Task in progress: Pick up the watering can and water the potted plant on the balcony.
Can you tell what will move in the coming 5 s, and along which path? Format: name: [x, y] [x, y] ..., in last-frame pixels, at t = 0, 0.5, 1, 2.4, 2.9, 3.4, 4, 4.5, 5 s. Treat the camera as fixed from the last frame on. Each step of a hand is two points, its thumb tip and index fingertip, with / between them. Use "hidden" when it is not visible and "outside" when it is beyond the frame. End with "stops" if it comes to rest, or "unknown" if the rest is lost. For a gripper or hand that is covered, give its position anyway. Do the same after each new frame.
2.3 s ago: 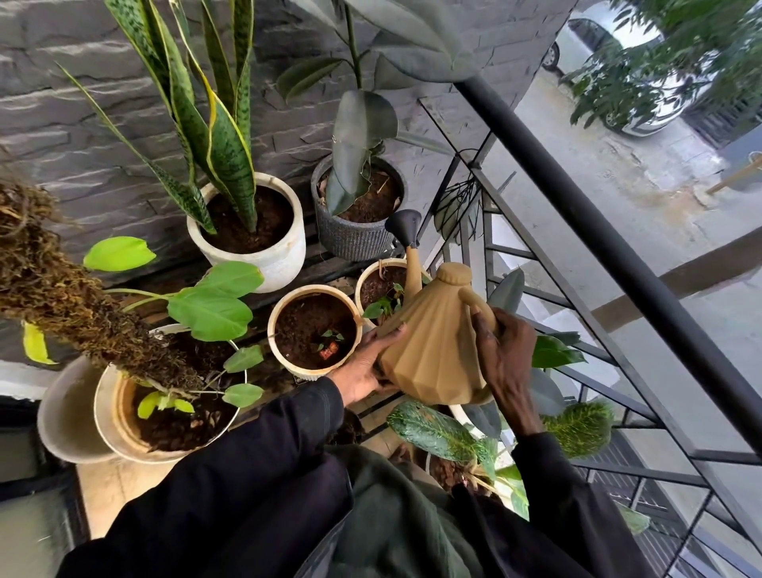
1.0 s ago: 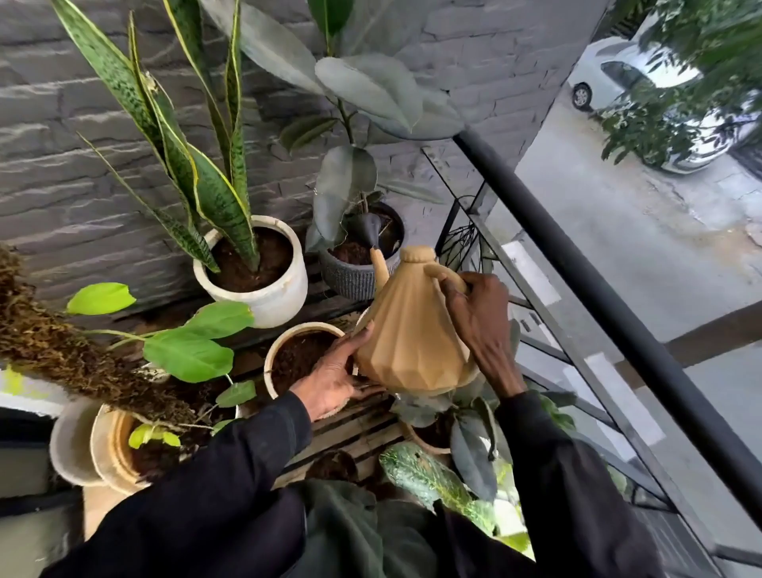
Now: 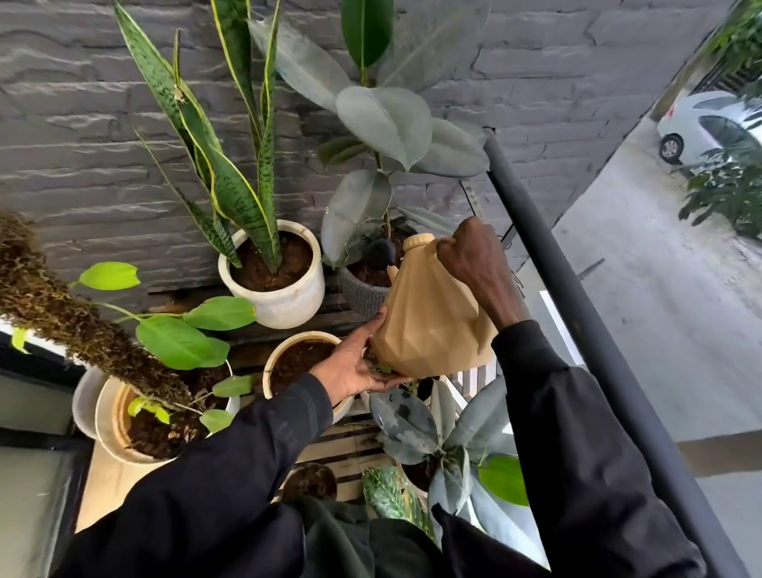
tan watering can with black nozzle: [429, 312] [430, 293] [426, 290] [426, 311] [421, 335] [428, 343] [429, 342] [435, 338] [434, 337]
left hand: [394, 312]/[388, 336] [396, 293]/[393, 323] [393, 291]/[392, 318] [392, 308]/[381, 333] [388, 330]/[380, 349] [393, 339]/[385, 348] [397, 335]/[385, 334] [400, 332]/[388, 326] [399, 335]/[386, 324]
right hand: [454, 246]/[467, 247] [444, 223]/[454, 223] [439, 216]/[446, 217] [448, 252]/[463, 263] [450, 290]/[461, 314] [464, 301]/[473, 332] [472, 307]/[471, 332] [475, 303]/[479, 334] [477, 308]/[469, 318]

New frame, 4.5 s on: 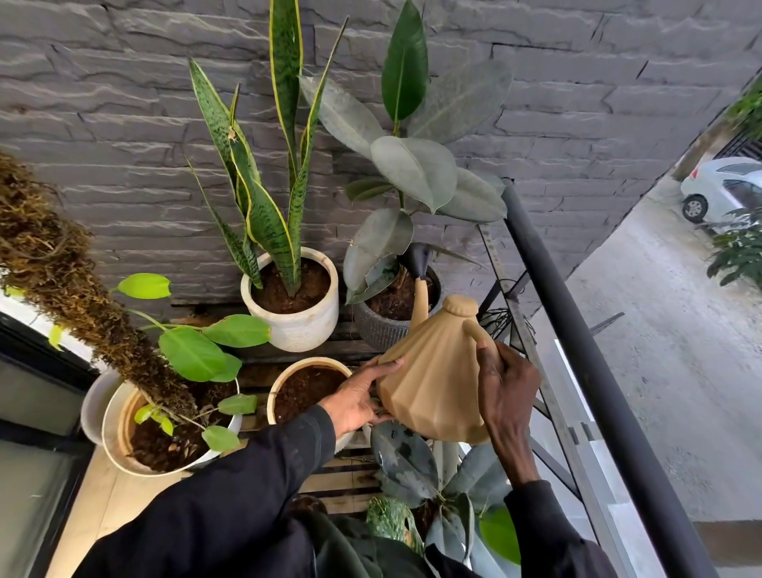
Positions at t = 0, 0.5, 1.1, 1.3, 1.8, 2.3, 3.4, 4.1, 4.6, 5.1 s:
tan watering can with black nozzle: [442, 374] [440, 373] [424, 380] [410, 381] [354, 380] [322, 356] [321, 327] stops
left hand: [407, 365]/[396, 358] [406, 367]/[394, 355] [392, 373]/[380, 354] [380, 374]/[370, 353] [324, 374]/[318, 359] [290, 367]/[308, 381] [288, 339]/[315, 363] stops
right hand: [483, 343]/[485, 374] [485, 348]/[477, 358] [474, 363]/[467, 359] [458, 364]/[460, 354] [395, 358]/[392, 351] [333, 301]/[340, 322] [309, 259]/[330, 263] [310, 258]/[327, 265] [312, 258]/[327, 266] [314, 263]/[328, 271]

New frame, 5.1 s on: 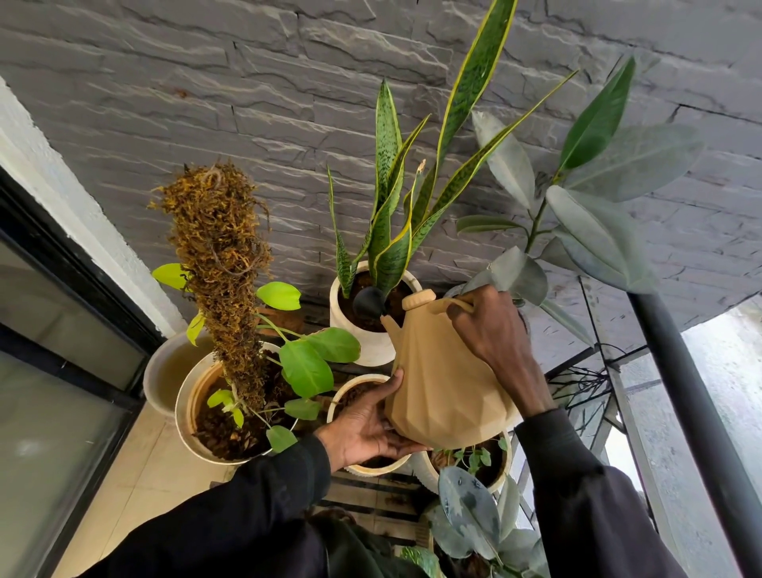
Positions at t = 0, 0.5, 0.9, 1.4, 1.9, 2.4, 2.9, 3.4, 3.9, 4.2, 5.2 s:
tan watering can with black nozzle: [442, 374] [442, 375] [444, 373] [447, 369] [448, 369] [449, 368] [448, 365] [447, 361] [447, 366] [443, 385] [447, 396]
left hand: [407, 376]/[416, 402] [406, 378]/[415, 404] [406, 376]/[418, 401] [406, 369]/[422, 399] [408, 370]/[424, 398] [409, 368]/[424, 396] [410, 365]/[428, 398] [408, 361]/[427, 396] [407, 367]/[423, 399] [413, 382]/[412, 408] [413, 396]/[412, 415]
right hand: [449, 306]/[462, 317] [448, 308]/[462, 318] [453, 301]/[466, 310] [450, 292]/[462, 294] [454, 296]/[466, 302] [453, 293]/[465, 296] [450, 292]/[463, 299] [445, 286]/[459, 291] [450, 294]/[460, 302] [464, 329]/[476, 344] [478, 348]/[487, 370]

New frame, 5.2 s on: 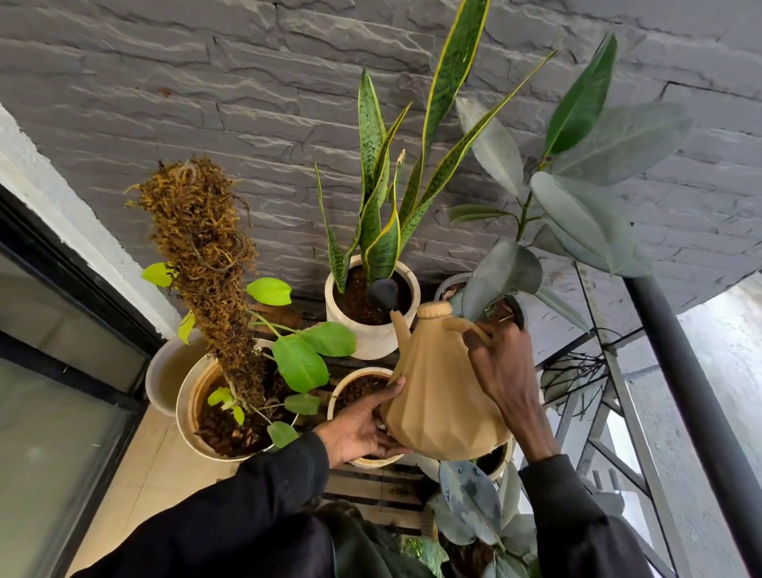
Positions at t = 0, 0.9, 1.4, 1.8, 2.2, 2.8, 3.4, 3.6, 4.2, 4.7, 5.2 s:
tan watering can with black nozzle: [441, 385] [439, 391] [437, 399] [439, 414] [448, 451] [435, 483] [414, 475] [412, 471] [410, 468] [411, 469] [414, 490]
left hand: [407, 386]/[408, 405] [405, 390]/[402, 404] [405, 399]/[394, 408] [411, 413]/[389, 409] [422, 452]/[399, 447] [401, 481]/[388, 501] [378, 474]/[373, 496] [375, 470]/[372, 495] [372, 468]/[374, 498] [372, 470]/[373, 496] [380, 486]/[376, 502]
right hand: [469, 336]/[479, 357] [473, 346]/[487, 372] [479, 365]/[484, 385] [490, 384]/[478, 377] [499, 418]/[489, 418] [468, 426]/[471, 449] [438, 409]/[450, 430] [437, 403]/[449, 423] [422, 392]/[444, 408] [422, 394]/[440, 411] [445, 429]/[449, 458]

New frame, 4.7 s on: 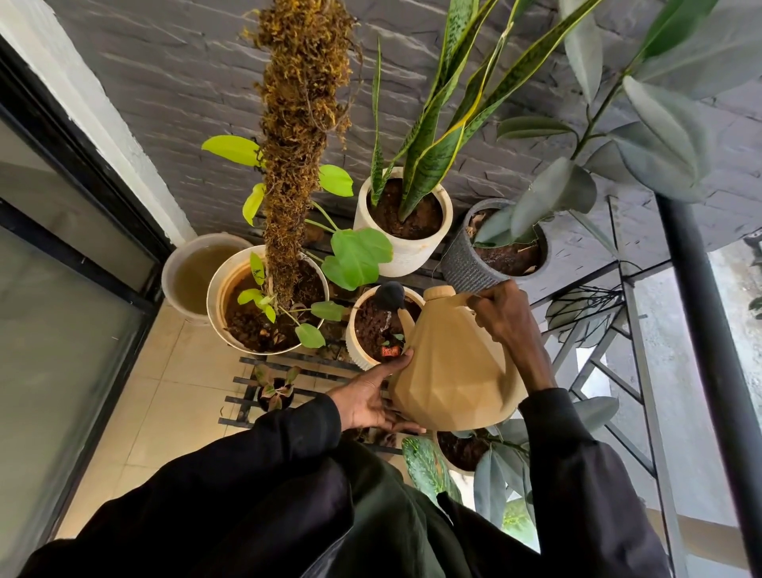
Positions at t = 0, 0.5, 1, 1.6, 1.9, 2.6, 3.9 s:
tan watering can with black nozzle: [452, 361] [455, 378] [460, 381] [449, 392] [437, 400] [470, 415] [478, 422]
left hand: [419, 359]/[409, 385] [425, 373]/[412, 389] [430, 381]/[411, 388] [420, 388]/[400, 389] [412, 397]/[390, 390] [445, 410]/[406, 379] [429, 394]/[412, 382]
right hand: [473, 296]/[483, 315] [494, 327]/[493, 352] [503, 354]/[500, 370] [500, 369]/[487, 363] [492, 380]/[489, 367] [541, 410]/[533, 385] [553, 430]/[537, 441]

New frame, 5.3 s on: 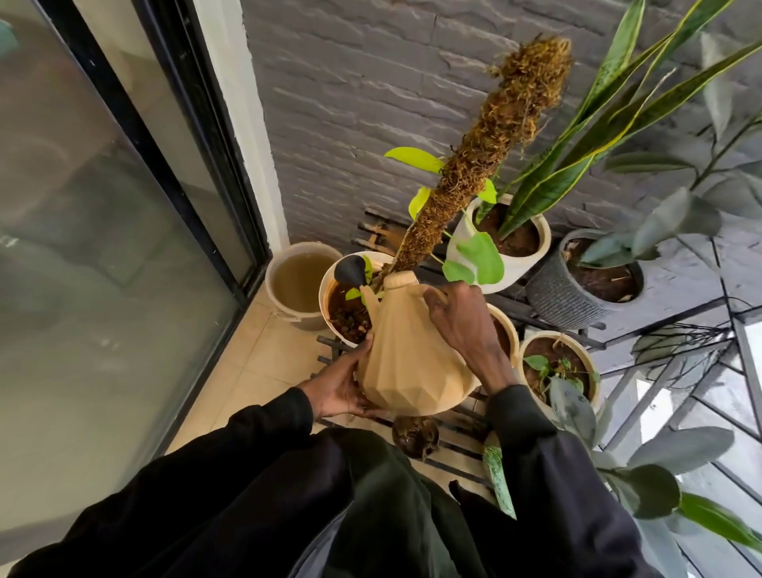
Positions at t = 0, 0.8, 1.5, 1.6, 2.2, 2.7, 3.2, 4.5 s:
right hand: [430, 292]/[439, 307] [400, 271]/[417, 275] [420, 289]/[435, 308] [425, 293]/[437, 312] [440, 308]/[441, 321] [434, 302]/[445, 325] [424, 293]/[438, 307] [423, 294]/[439, 312]

